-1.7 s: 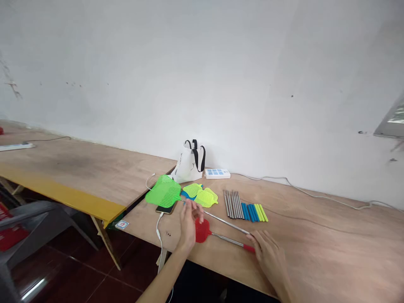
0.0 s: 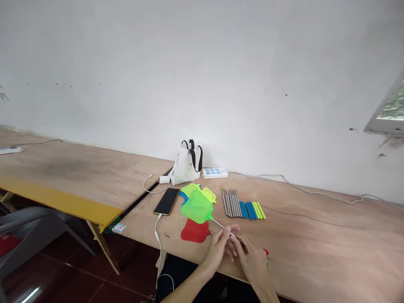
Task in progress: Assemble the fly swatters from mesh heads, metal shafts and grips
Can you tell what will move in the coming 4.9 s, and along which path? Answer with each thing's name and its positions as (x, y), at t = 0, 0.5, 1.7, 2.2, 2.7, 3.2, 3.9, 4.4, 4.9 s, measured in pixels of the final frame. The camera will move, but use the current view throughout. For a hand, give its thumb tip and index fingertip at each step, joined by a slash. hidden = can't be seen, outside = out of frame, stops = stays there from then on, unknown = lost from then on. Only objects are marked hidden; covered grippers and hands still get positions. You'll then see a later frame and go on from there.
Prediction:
green fly swatter: (198, 208) (198, 209) (156, 194) (205, 215) (203, 214) (203, 214) (202, 222) (200, 218) (201, 222)
left hand: (230, 227)/(238, 227) (218, 219)/(227, 228) (182, 199)/(192, 201) (227, 226)/(237, 232) (228, 226)/(235, 230) (231, 229)/(235, 229) (232, 229)/(233, 224) (243, 247)/(249, 261) (252, 259)/(253, 277)
right hand: (234, 240)/(231, 240) (233, 239)/(230, 241) (283, 239)/(280, 240) (234, 240)/(232, 240) (234, 241)/(230, 238) (235, 241)/(230, 236) (242, 234)/(240, 230) (237, 236)/(233, 234) (233, 238)/(234, 244)

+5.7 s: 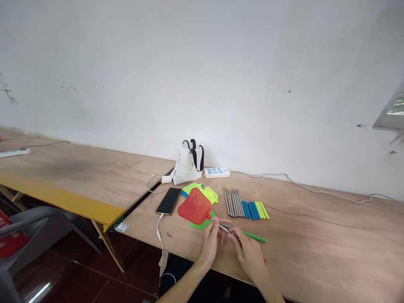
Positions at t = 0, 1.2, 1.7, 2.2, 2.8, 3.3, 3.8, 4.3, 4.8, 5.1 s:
red fly swatter: (196, 207) (140, 190) (199, 204) (196, 208) (196, 209) (196, 209) (164, 194) (117, 183) (108, 192) (148, 188)
left hand: (220, 218)/(230, 225) (168, 192)/(178, 200) (228, 221)/(238, 230) (229, 226)/(230, 231) (229, 226)/(230, 232) (220, 221)/(230, 232) (189, 200)/(194, 210) (145, 186)/(152, 189) (133, 191)/(142, 201) (172, 195)/(179, 204)
right hand: (232, 235)/(226, 234) (271, 231)/(270, 231) (231, 234)/(225, 230) (229, 237)/(224, 231) (230, 238)/(224, 231) (229, 236)/(227, 235) (253, 234)/(253, 240) (260, 235)/(263, 244) (255, 238)/(257, 245) (241, 236)/(240, 241)

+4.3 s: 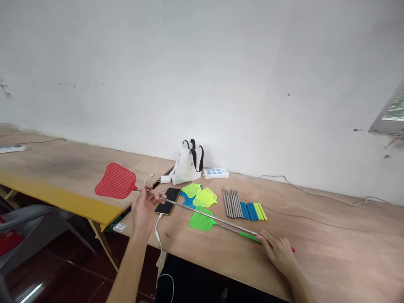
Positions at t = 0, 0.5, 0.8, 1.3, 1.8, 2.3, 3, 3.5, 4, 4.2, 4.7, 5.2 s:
red fly swatter: (117, 182) (108, 191) (148, 188) (192, 205) (202, 212) stops
left hand: (145, 185)/(151, 188) (132, 190)/(141, 201) (171, 195)/(178, 204) (216, 218)/(227, 222) (225, 224)/(232, 230) (226, 224)/(231, 231) (230, 230)/(232, 231) (227, 232)/(231, 230) (225, 230)/(232, 230) stops
right hand: (258, 236)/(260, 245) (252, 239)/(254, 246) (239, 237)/(238, 242) (233, 239)/(230, 236) (229, 237)/(225, 233) (227, 236)/(223, 231) (228, 237)/(225, 232) stops

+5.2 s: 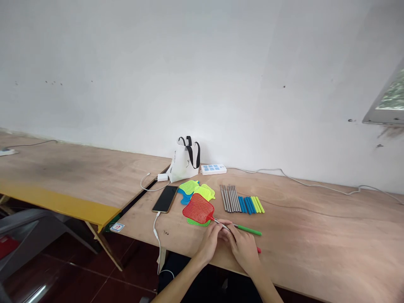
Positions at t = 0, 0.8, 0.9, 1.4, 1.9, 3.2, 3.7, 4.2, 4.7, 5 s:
red fly swatter: (199, 209) (199, 209) (199, 209) (176, 197) (133, 187) (200, 209) (197, 212) (199, 214) (197, 219) (197, 220)
left hand: (222, 224)/(231, 225) (223, 223)/(231, 225) (225, 224)/(231, 224) (200, 203)/(209, 212) (159, 188)/(165, 197) (223, 219)/(233, 222) (221, 218)/(231, 221) (234, 236)/(239, 232) (230, 240)/(228, 246) (230, 244)/(227, 250)
right hand: (229, 230)/(225, 228) (228, 231)/(224, 229) (229, 231)/(224, 229) (238, 228)/(238, 233) (261, 227)/(258, 228) (228, 231)/(224, 230) (229, 232)/(231, 230) (232, 229)/(231, 230) (231, 230)/(227, 231) (231, 231)/(227, 231)

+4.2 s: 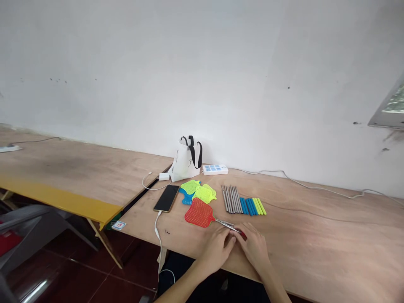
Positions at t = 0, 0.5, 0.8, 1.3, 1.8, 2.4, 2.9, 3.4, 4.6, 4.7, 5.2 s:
green fly swatter: (213, 218) (213, 218) (213, 218) (213, 218) (213, 218) (213, 218) (213, 218) (213, 218) (206, 211) (206, 212) (213, 214)
red fly swatter: (200, 214) (198, 219) (198, 221) (198, 221) (198, 221) (198, 221) (198, 221) (198, 221) (198, 223) (199, 222) (206, 223)
left hand: (235, 237)/(240, 233) (231, 241)/(229, 247) (231, 245)/(228, 251) (229, 246)/(230, 245) (228, 246)/(231, 243) (232, 244)/(236, 237) (231, 255)/(234, 237) (230, 250)/(233, 238) (233, 250)/(228, 255) stops
right hand: (233, 230)/(233, 231) (232, 231)/(228, 232) (232, 232)/(228, 232) (226, 232)/(220, 233) (226, 233)/(219, 234) (219, 243)/(210, 230) (217, 252)/(208, 236) (218, 251)/(210, 235) (232, 235)/(223, 230) (234, 235)/(226, 232) (243, 247)/(233, 243)

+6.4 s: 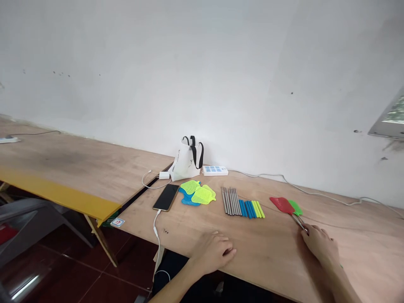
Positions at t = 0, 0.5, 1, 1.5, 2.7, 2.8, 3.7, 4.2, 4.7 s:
green fly swatter: (295, 207) (291, 205) (323, 240) stops
yellow mesh swatter head: (203, 195) (203, 195) (203, 195) (203, 195) (203, 195) (204, 194) (208, 197) (211, 196) (210, 201)
blue grip: (242, 208) (242, 208) (242, 208) (242, 207) (243, 219) (243, 218) (243, 219) (245, 215) (242, 203)
blue grip: (244, 208) (244, 208) (244, 208) (244, 206) (247, 219) (247, 218) (247, 218) (247, 215) (246, 202)
left hand: (233, 252)/(225, 257) (233, 251)/(225, 257) (233, 252)/(225, 257) (233, 252)/(226, 257) (212, 222)/(216, 213) (209, 214)/(215, 203) (220, 207)/(215, 196) (220, 204)/(216, 195) (222, 207)/(217, 201)
right hand: (306, 230)/(300, 226) (302, 227)/(298, 220) (291, 226)/(284, 212) (250, 227)/(242, 215) (242, 236)/(238, 230) (242, 236)/(238, 229) (242, 236)/(238, 229) (250, 232)/(242, 224) (249, 215)/(242, 210)

